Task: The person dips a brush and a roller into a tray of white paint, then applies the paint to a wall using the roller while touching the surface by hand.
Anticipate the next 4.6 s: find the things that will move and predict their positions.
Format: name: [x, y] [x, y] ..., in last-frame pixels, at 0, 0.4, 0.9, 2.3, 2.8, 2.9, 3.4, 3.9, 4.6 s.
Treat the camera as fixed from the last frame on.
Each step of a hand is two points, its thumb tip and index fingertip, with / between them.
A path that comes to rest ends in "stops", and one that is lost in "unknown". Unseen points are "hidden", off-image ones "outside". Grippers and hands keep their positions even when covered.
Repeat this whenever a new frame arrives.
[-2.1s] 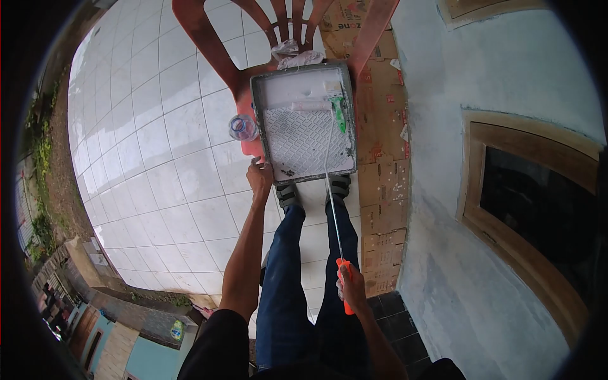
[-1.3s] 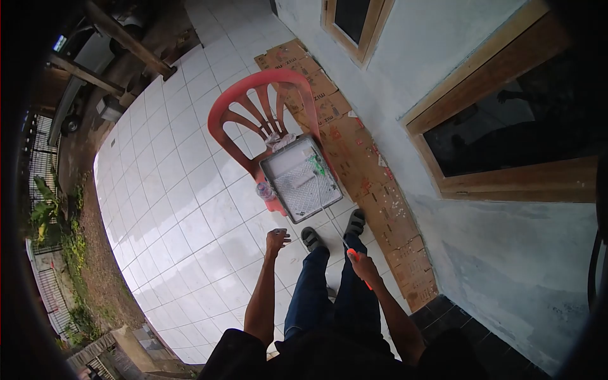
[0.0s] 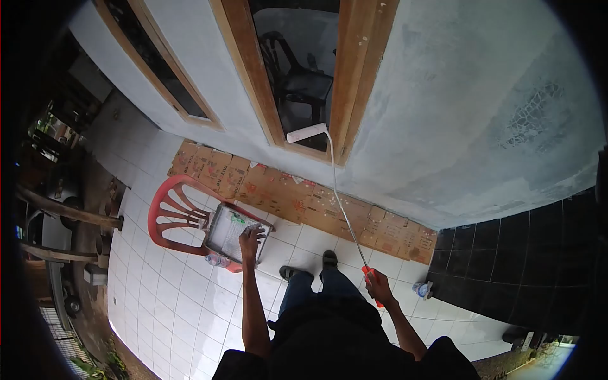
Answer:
long paint roller with orange handle: [340, 204] [427, 213] [494, 207] [491, 129] [523, 113] [490, 138] [520, 129] [462, 178] [509, 134]
left hand: [255, 228]/[259, 225] [319, 209]/[322, 207] [366, 194]/[369, 191] [432, 51]/[432, 17] [441, 46]/[442, 12] [440, 48]/[440, 15] [437, 52]/[441, 18] [434, 57]/[442, 27] unknown
right hand: [367, 273]/[365, 279] [409, 283]/[401, 290] [455, 264]/[443, 266] [453, 211]/[447, 211] [486, 183]/[475, 186] [449, 214]/[439, 216] [481, 195]/[468, 198] [428, 241]/[418, 244] [474, 205]/[463, 207]

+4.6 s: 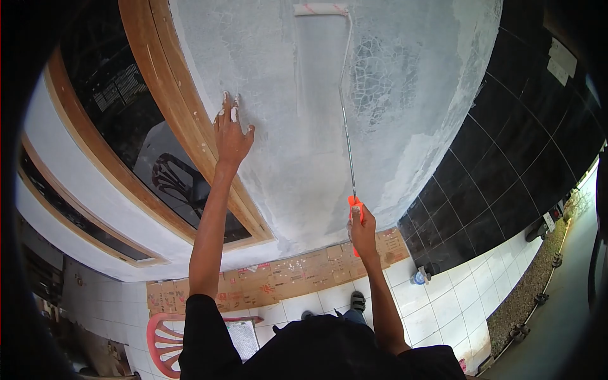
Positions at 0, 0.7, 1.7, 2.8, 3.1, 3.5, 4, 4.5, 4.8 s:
long paint roller with orange handle: [346, 128] [348, 211] [355, 206] [387, 158] [393, 136] [380, 209] [401, 136] [393, 180] [410, 118]
right hand: [355, 207]/[350, 215] [355, 270]/[354, 276] [361, 266]/[359, 275] [395, 225]/[391, 235] [401, 205]/[395, 211] [390, 262]/[385, 269] [410, 202]/[403, 210] [405, 243]/[401, 252] [419, 187]/[415, 199]

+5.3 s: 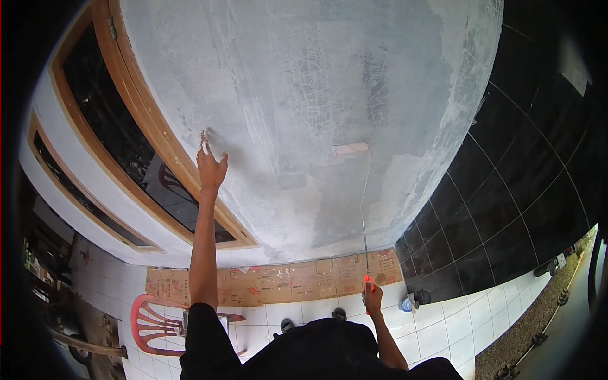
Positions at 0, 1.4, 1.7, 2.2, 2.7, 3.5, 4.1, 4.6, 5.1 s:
long paint roller with orange handle: [364, 222] [390, 135] [372, 225] [373, 91] [354, 193] [325, 70] [332, 227] [348, 151] [344, 252]
right hand: [369, 281]/[365, 292] [390, 210]/[385, 225] [379, 284]/[378, 296] [380, 168]/[380, 193] [355, 261]/[354, 272] [328, 152]/[324, 181] [329, 285]/[326, 297] [345, 228]/[337, 246] [348, 300]/[345, 313]

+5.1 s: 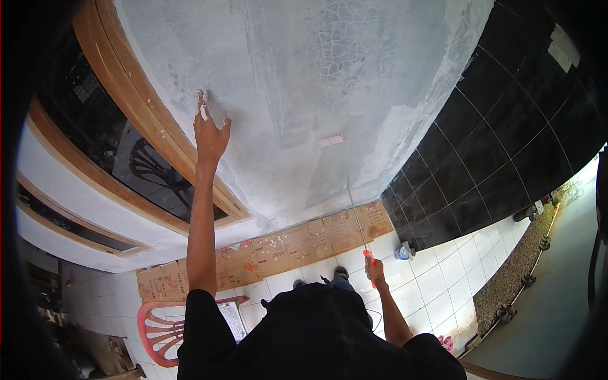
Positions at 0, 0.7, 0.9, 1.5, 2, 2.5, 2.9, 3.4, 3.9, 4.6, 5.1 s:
long paint roller with orange handle: [353, 205] [346, 174] [341, 210] [329, 175] [319, 204] [295, 155] [285, 177] [264, 166] [255, 180] [244, 180] [225, 158]
left hand: [225, 118]/[204, 93] [231, 122]/[210, 100] [232, 123]/[211, 102] [229, 130]/[207, 107] [225, 140]/[205, 117] [225, 142]/[204, 118] [218, 146]/[197, 122] [209, 141]/[186, 119] [194, 143]/[174, 121] [190, 143]/[173, 120] [190, 144]/[173, 121]
right hand: [367, 253]/[366, 267] [359, 239]/[359, 252] [357, 260]/[359, 275] [348, 245]/[349, 259] [336, 263]/[339, 273] [318, 233]/[320, 241] [303, 247]/[308, 257] [293, 243]/[297, 246] [273, 252]/[276, 260] [260, 252]/[262, 264] [240, 240]/[242, 251]

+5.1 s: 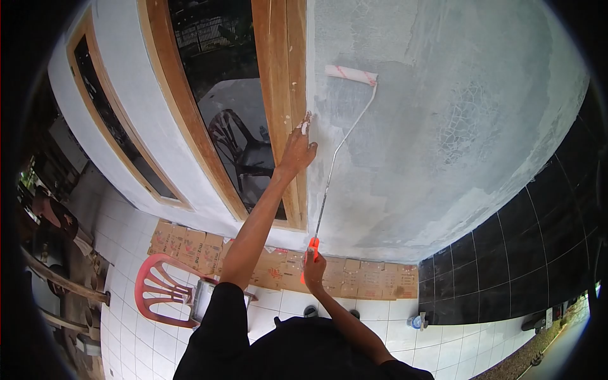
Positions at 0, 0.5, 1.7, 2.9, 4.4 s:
long paint roller with orange handle: [331, 171] [345, 137] [352, 214] [368, 262] [396, 236]
right hand: [310, 248]/[305, 259] [318, 218]/[310, 231] [345, 279]/[341, 289] [363, 309]/[359, 318] [386, 293]/[377, 306]

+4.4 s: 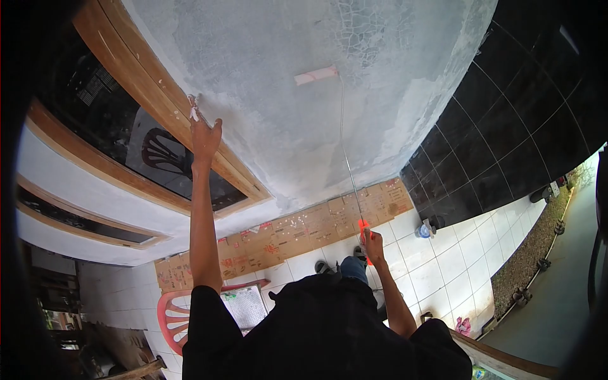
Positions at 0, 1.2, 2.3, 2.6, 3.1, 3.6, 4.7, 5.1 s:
long paint roller with orange handle: [348, 163] [393, 82] [384, 138] [385, 129] [370, 110] [373, 94] [370, 87] [368, 162]
left hand: [218, 118]/[195, 97] [220, 122]/[197, 99] [229, 114]/[202, 101] [286, 126]/[266, 107] [386, 185]/[385, 184] [395, 171]/[395, 172] [402, 154]/[405, 160] [390, 214]/[395, 217]
right hand: [366, 226]/[363, 242] [401, 159]/[395, 173] [401, 200]/[398, 199] [405, 192]/[403, 194] [393, 184]/[388, 190] [413, 165]/[410, 171] [473, 12]/[476, 12] [472, 12]/[474, 15]

